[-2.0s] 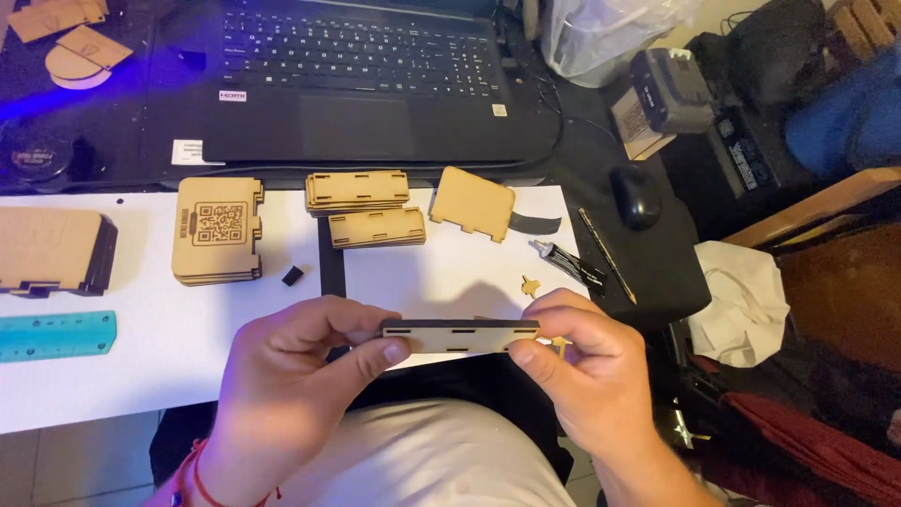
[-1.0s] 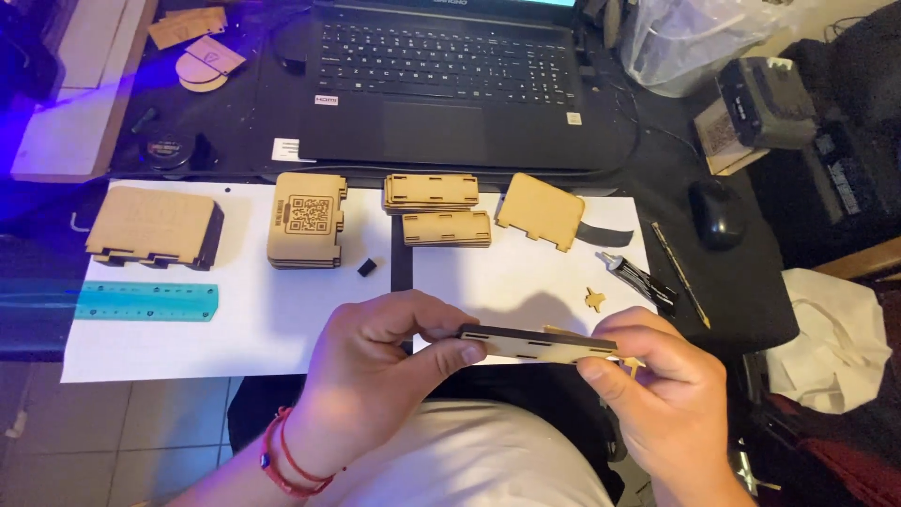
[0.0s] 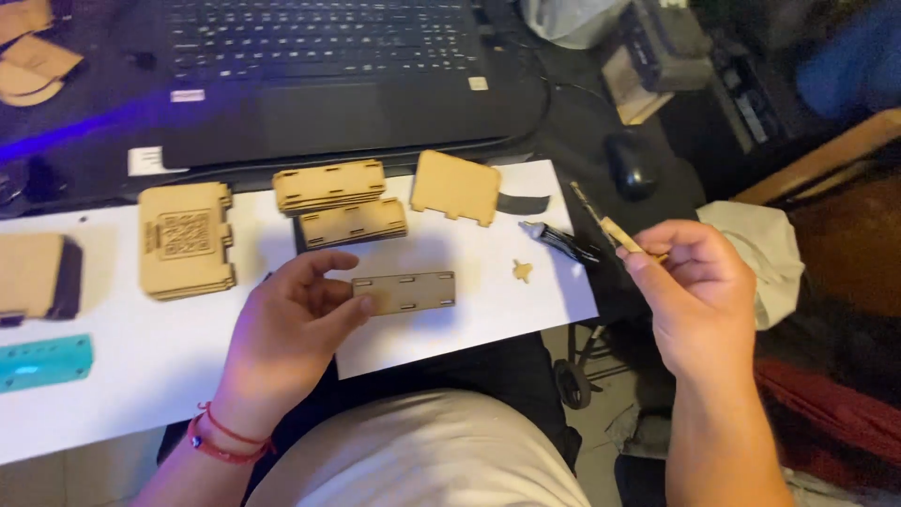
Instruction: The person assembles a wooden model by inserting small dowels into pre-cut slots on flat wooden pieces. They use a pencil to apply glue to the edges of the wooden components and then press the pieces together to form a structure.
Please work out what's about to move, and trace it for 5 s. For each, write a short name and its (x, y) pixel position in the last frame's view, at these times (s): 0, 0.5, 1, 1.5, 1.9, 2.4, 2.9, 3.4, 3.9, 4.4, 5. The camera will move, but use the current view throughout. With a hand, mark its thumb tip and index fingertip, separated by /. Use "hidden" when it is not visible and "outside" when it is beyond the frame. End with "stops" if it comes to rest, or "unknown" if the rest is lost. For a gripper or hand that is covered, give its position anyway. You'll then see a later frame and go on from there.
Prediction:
slotted wooden base plate: (404, 293) (412, 292) (425, 292) stops
tabbed wooden panel with QR code: (455, 187) (455, 187) (455, 187) (473, 195) (464, 166) (375, 213) (356, 292) (375, 324) (401, 329) stops
black glue tube: (562, 242) (562, 242) (562, 242) (562, 242) (569, 248) (619, 206) (584, 358) (596, 330) (557, 351) (549, 340) (545, 349)
small wooden stick tool: (621, 237) (592, 267) (562, 271) (556, 263) (548, 273) stops
left hand: (370, 301)/(360, 266) (371, 294)/(364, 272) (445, 225)/(380, 252) (450, 212)/(459, 162) (451, 164)/(418, 171) (371, 235)/(360, 196) (355, 310)/(361, 266) (377, 336)/(380, 306) (393, 360)/(387, 318) stops
right hand: (630, 255)/(646, 242) (599, 278)/(589, 261) (573, 284)/(563, 264) (571, 270)/(568, 265) (566, 262)/(571, 231) (618, 234)/(626, 202) (606, 373)/(580, 336) (598, 353)/(587, 313) (551, 370)/(585, 345) (534, 356)/(570, 337) (510, 359)/(516, 314)

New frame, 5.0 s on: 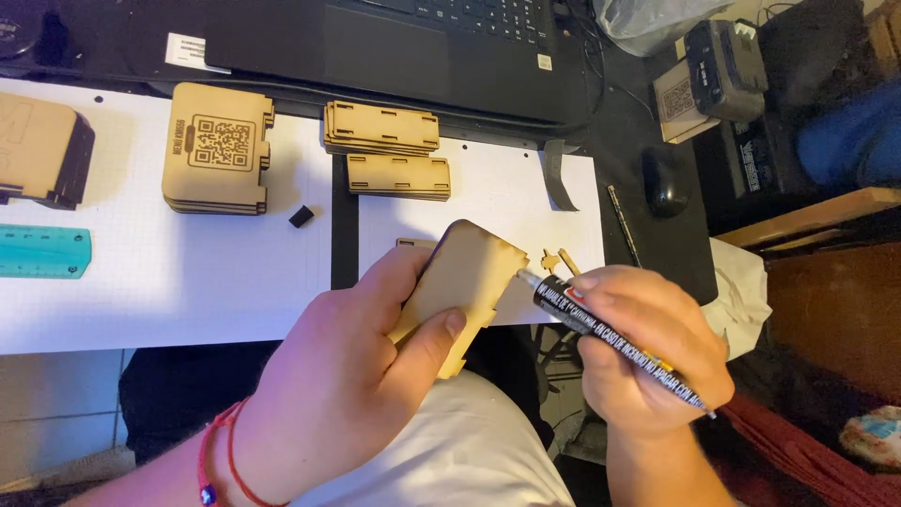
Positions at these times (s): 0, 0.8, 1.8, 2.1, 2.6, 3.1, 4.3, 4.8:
tabbed wooden panel with QR code: (456, 294) (453, 297) (460, 307) stops
black glue tube: (612, 338) (628, 338) (654, 375) (676, 372) (644, 363) (673, 377) (609, 429) (612, 404)
left hand: (448, 321)/(447, 274) (446, 319)/(446, 283) (458, 317)/(458, 306) (458, 321)/(464, 303) (458, 324)/(471, 289) (456, 321)/(465, 297) (458, 321)/(454, 305) (458, 321)/(455, 299)
right hand: (586, 341)/(592, 298) (601, 339)/(607, 295) (622, 377)/(636, 333) (640, 362)/(656, 321) (611, 355)/(626, 319) (644, 376)/(653, 325) (575, 429)/(581, 382) (592, 408)/(594, 359)

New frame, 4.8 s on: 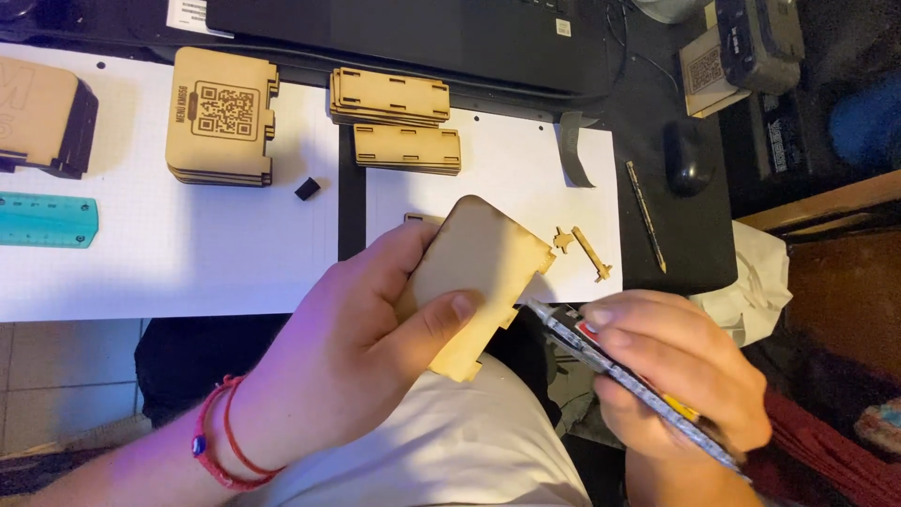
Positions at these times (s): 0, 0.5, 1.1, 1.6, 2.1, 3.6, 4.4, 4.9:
tabbed wooden panel with QR code: (472, 286) (472, 286) (464, 269) (468, 268) (469, 270) (471, 270) (481, 252) (475, 242)
black glue tube: (631, 383) (631, 381) (601, 439) (563, 434) (579, 434) (568, 450) (786, 351) (842, 302)
left hand: (469, 295)/(466, 274) (467, 292)/(468, 275) (458, 275)/(444, 277) (464, 277)/(449, 275) (464, 280)/(451, 276) (468, 282)/(448, 280) (455, 269)/(461, 247) (460, 255)/(458, 239)
right hand: (608, 387)/(610, 338) (596, 370)/(605, 331) (596, 463)/(610, 408) (541, 446)/(543, 399) (563, 449)/(570, 401) (551, 475)/(557, 422) (829, 377)/(797, 332) (895, 332)/(849, 275)

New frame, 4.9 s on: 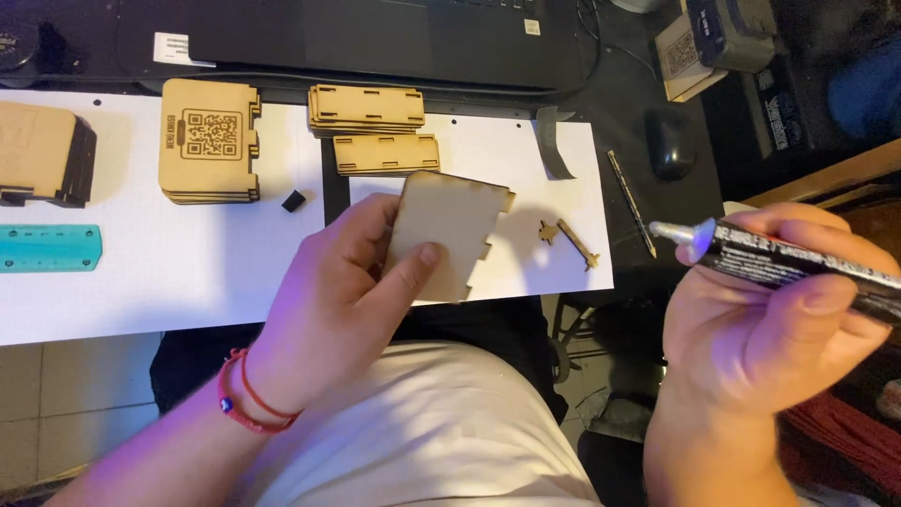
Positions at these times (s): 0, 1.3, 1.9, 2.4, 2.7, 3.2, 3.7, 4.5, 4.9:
tabbed wooden panel with QR code: (443, 237) (462, 81) (502, 120) (475, 46) (497, 201) (487, 257) (490, 268) (487, 277) (481, 273)
black glue tube: (788, 265) (682, 228) (700, 238) (677, 256) (862, 259) (704, 348) (670, 306) (717, 288) (676, 389)
left hand: (428, 250)/(428, 235) (442, 115)/(423, 68) (497, 163)/(456, 144) (481, 100)/(467, 15) (413, 186)/(475, 181) (446, 272)/(464, 252) (452, 290)/(464, 259) (444, 297)/(454, 282) (445, 287)/(447, 274)
right hand: (832, 288)/(798, 239) (699, 233)/(670, 204) (719, 246)/(689, 213) (690, 264)/(661, 234) outside/(860, 228) (673, 351)/(684, 306) (644, 308)/(660, 270) (684, 286)/(706, 251) (630, 384)/(652, 343)

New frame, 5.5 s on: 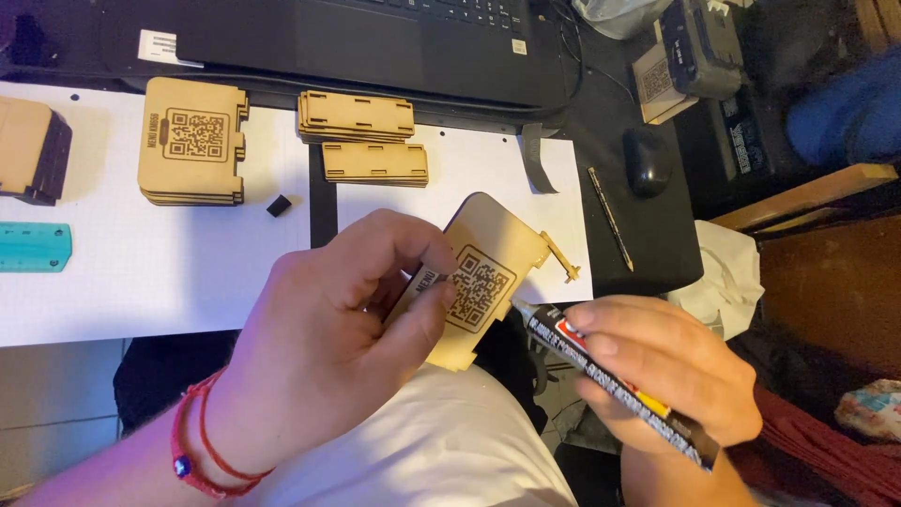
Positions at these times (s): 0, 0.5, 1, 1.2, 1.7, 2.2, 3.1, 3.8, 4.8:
tabbed wooden panel with QR code: (473, 282) (474, 284) (468, 282) (470, 283) (470, 284) (464, 268) (465, 270) (451, 266) hidden
black glue tube: (617, 383) (638, 384) (615, 386) (599, 407) (647, 379) (546, 433) (539, 434) (737, 334) (726, 232)
left hand: (438, 295)/(444, 283) (439, 299)/(442, 287) (439, 296)/(441, 280) (439, 299)/(443, 282) (438, 299)/(442, 282) (434, 276)/(436, 273) (434, 277)/(433, 270) (415, 261)/(432, 256) unknown
right hand: (578, 380)/(595, 345) (607, 376)/(625, 341) (574, 375)/(593, 341) (555, 402)/(570, 369) (616, 374)/(636, 335) (514, 434)/(530, 397) (516, 444)/(528, 407) (715, 307)/(731, 316) (735, 250)/(738, 231)

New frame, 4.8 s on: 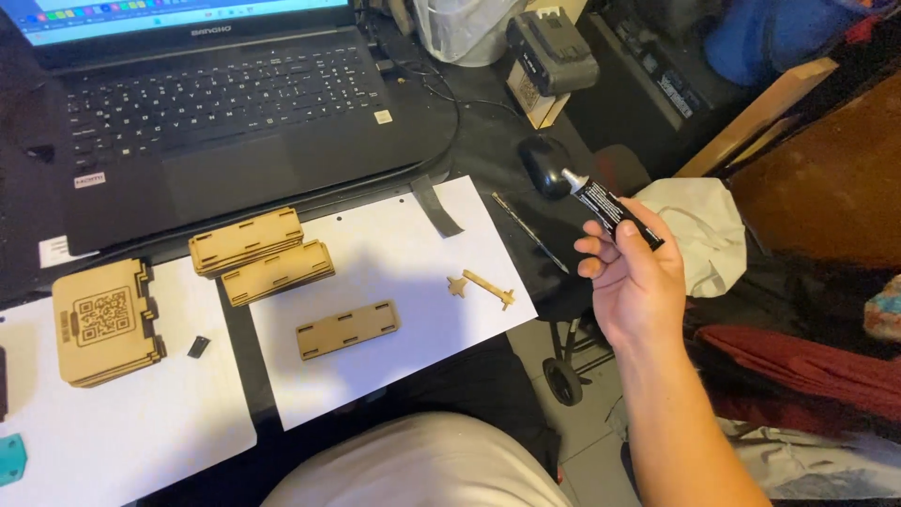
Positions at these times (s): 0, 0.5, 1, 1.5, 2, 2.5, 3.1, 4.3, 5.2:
tabbed wooden panel with QR code: hidden hidden (121, 400) (252, 323) (260, 297) (295, 304) (326, 310) (335, 302) (293, 305)
black glue tube: (612, 210) (592, 224) (525, 240) (520, 245) (522, 248) (508, 255) hidden (484, 265) (517, 250)
right hand: (625, 224)/(623, 205) (604, 253)/(599, 226) (553, 255)/(551, 235) (542, 249)/(545, 238) (546, 253)/(547, 244) (546, 251)/(544, 245) (370, 293)/(371, 288) (380, 284)/(375, 280) (532, 259)/(537, 239)

